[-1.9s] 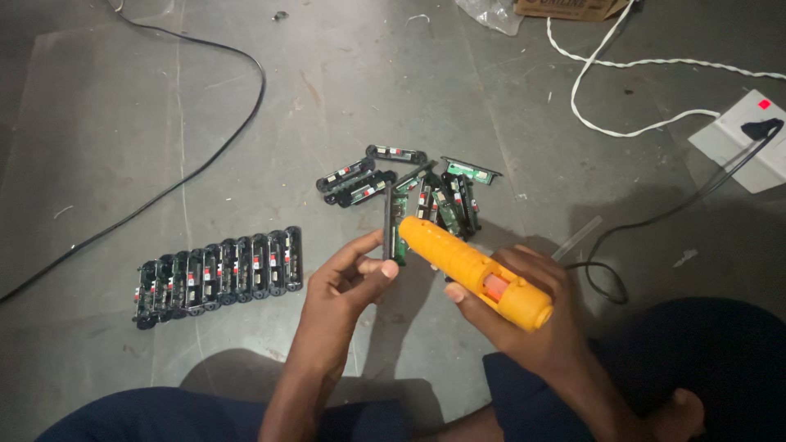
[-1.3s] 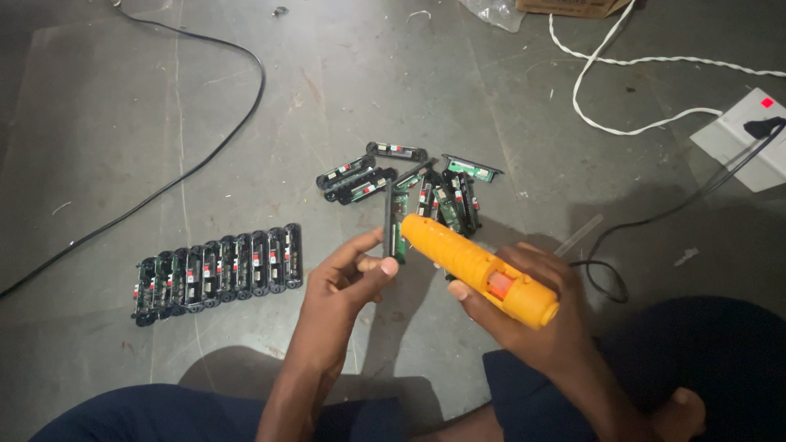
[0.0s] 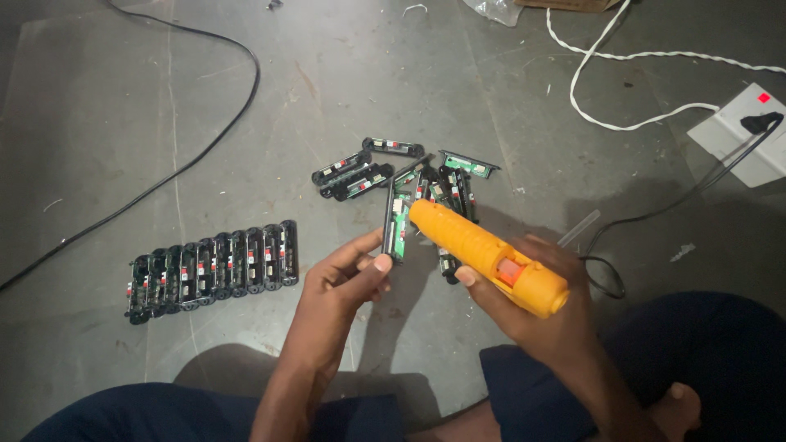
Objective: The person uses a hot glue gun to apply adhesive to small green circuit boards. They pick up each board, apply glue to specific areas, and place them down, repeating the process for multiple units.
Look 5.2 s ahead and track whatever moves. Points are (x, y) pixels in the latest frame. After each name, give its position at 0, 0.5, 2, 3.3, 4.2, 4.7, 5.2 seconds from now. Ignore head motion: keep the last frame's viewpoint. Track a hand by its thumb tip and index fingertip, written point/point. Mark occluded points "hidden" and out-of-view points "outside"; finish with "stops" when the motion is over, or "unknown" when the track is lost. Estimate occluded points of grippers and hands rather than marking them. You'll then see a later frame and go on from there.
yellow hot glue gun: (490, 259) (485, 263) (500, 255) (603, 216) (498, 254) (494, 263) (489, 264)
green circuit board with black faceplate: (397, 221) (390, 219) (398, 231) (357, 217) (362, 210) (384, 217) (391, 220)
left hand: (386, 263)/(390, 233) (380, 259)/(389, 232) (387, 271)/(388, 234) (356, 250)/(360, 224) (363, 250)/(366, 219) (381, 259)/(380, 223) (387, 261)/(380, 223)
right hand: (466, 280)/(492, 263) (460, 284)/(492, 280) (477, 279)/(488, 263) (640, 250)/(572, 254) (484, 284)/(483, 269) (477, 289)/(484, 274) (469, 290)/(476, 275)

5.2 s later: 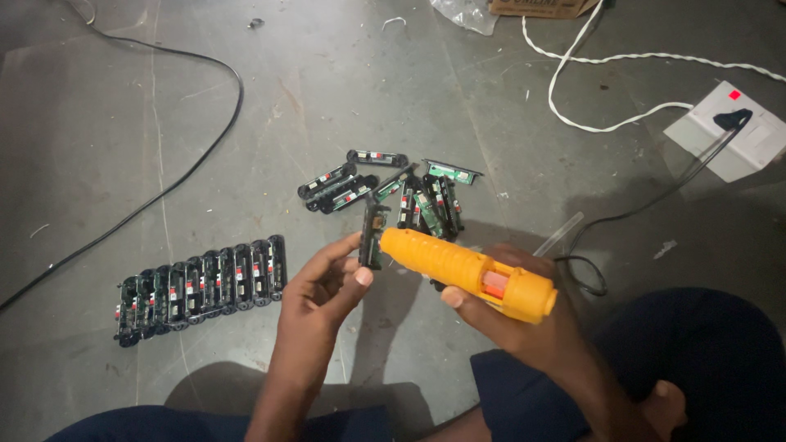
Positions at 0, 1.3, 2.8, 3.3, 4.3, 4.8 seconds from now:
yellow hot glue gun: (468, 274) (484, 239) (452, 273) (475, 252) (481, 237) (481, 238)
green circuit board with black faceplate: (373, 232) (372, 283) (382, 290) (402, 274) (373, 243) (397, 250)
left hand: (370, 274)/(362, 236) (372, 295)/(364, 248) (362, 276)/(345, 251) (374, 277)/(345, 252) (385, 280)/(371, 245) (408, 295)/(393, 259)
right hand: (450, 300)/(457, 285) (450, 276)/(452, 255) (417, 311)/(424, 304) (437, 284)/(446, 282) (459, 257)/(457, 243) (461, 256)/(457, 242)

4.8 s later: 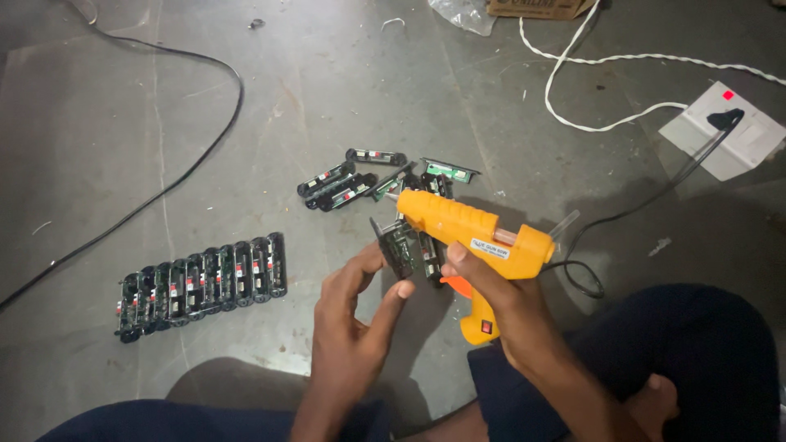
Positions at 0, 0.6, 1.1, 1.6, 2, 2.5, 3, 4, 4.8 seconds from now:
yellow hot glue gun: (478, 236) (476, 233) (500, 224) (469, 262) (470, 259) (474, 256) (469, 260) (456, 266) (445, 278)
green circuit board with black faceplate: (395, 248) (450, 277) (352, 230) (361, 229) (368, 232) (374, 234) (372, 234) (365, 228) (362, 226)
left hand: (406, 292)/(391, 257) (447, 319)/(431, 283) (369, 271)/(367, 257) (350, 264)/(354, 238) (352, 267)/(358, 242) (358, 270)/(361, 243) (356, 268)/(355, 237) (351, 262)/(350, 232) (345, 261)/(347, 231)
right hand: (458, 254)/(454, 240) (464, 256)/(457, 242) (479, 243)/(474, 235) (449, 292)/(451, 277) (443, 292)/(452, 278) (448, 285)/(461, 279) (444, 283)/(455, 273) (431, 289)/(442, 278) (422, 300)/(444, 293)

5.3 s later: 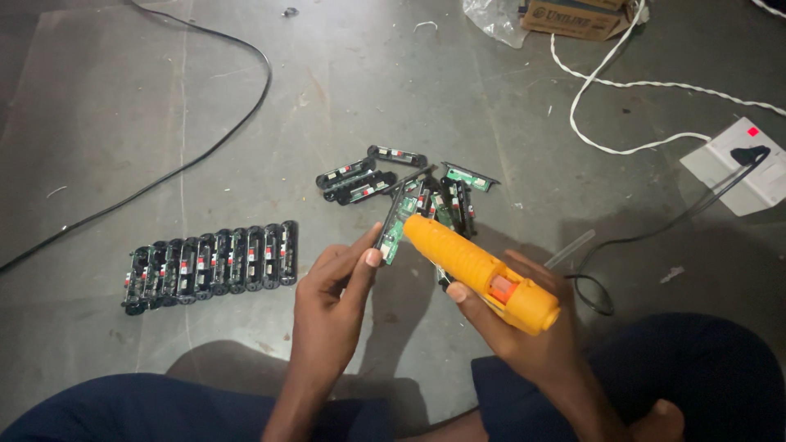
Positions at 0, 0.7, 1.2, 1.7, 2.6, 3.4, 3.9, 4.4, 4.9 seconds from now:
yellow hot glue gun: (481, 273) (473, 280) (484, 271) (493, 262) (485, 255) (479, 265) (493, 252) stops
green circuit board with black faceplate: (394, 225) (391, 223) (394, 227) (399, 231) (366, 212) (377, 228) (367, 209) (390, 222) (393, 223)
left hand: (377, 256)/(377, 226) (373, 256)/(375, 225) (375, 257)/(377, 228) (381, 262)/(382, 230) (350, 240)/(351, 225) (357, 246)/(358, 245) (344, 238)/(345, 224) (362, 246)/(367, 222) (365, 245)/(370, 224)
right hand: (451, 295)/(470, 284) (447, 300)/(477, 298) (456, 290)/(481, 286) (463, 283)/(483, 275) (465, 275)/(512, 242) (454, 277)/(477, 247) (477, 274)/(482, 269) (473, 269)/(479, 260) (467, 267)/(477, 257)

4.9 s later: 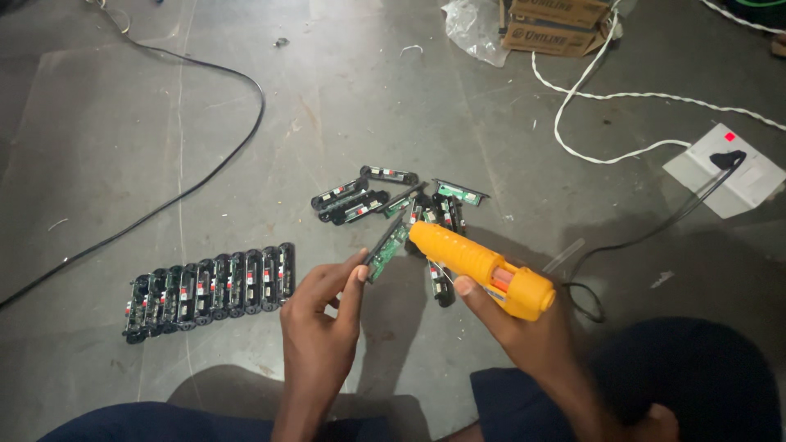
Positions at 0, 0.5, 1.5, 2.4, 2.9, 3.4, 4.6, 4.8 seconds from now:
yellow hot glue gun: (481, 269) (480, 271) (477, 271) (520, 252) (462, 289) (456, 296) stops
green circuit board with black faceplate: (387, 248) (386, 247) (384, 248) (352, 234) (363, 236) (376, 241) (381, 243) (383, 244)
left hand: (361, 271)/(364, 250) (358, 270)/(361, 249) (361, 270)/(363, 251) (331, 262)/(341, 259) (341, 266)/(347, 254) (355, 270)/(356, 255) stops
right hand: (460, 288)/(469, 278) (456, 289)/(466, 275) (453, 290)/(471, 278) (518, 268)/(495, 276) (444, 312)/(457, 300) (437, 318)/(448, 305) (431, 320)/(448, 310) (428, 319)/(445, 307)

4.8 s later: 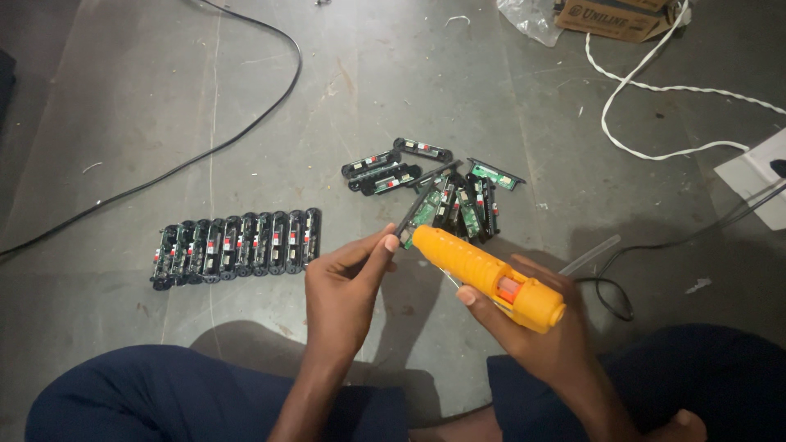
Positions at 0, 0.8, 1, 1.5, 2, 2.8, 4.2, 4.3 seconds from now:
yellow hot glue gun: (489, 277) (482, 284) (480, 286) (477, 288) (476, 288) (477, 289) (497, 272) (495, 274)
green circuit board with black faceplate: (419, 214) (405, 207) (404, 207) (403, 207) (407, 209) (398, 206) (410, 210) (412, 212)
left hand: (394, 242)/(392, 227) (381, 238)/(387, 232) (381, 237)/(386, 238) (381, 234)/(386, 242) (383, 237)/(390, 243) (374, 232)/(380, 239) (383, 235)/(385, 223) (386, 239)/(386, 225)
right hand: (462, 294)/(480, 284) (457, 303)/(477, 299) (455, 306)/(477, 304) (456, 308)/(474, 300) (452, 308)/(472, 302) (452, 308)/(471, 302) (472, 294)/(488, 284) (471, 297)/(485, 286)

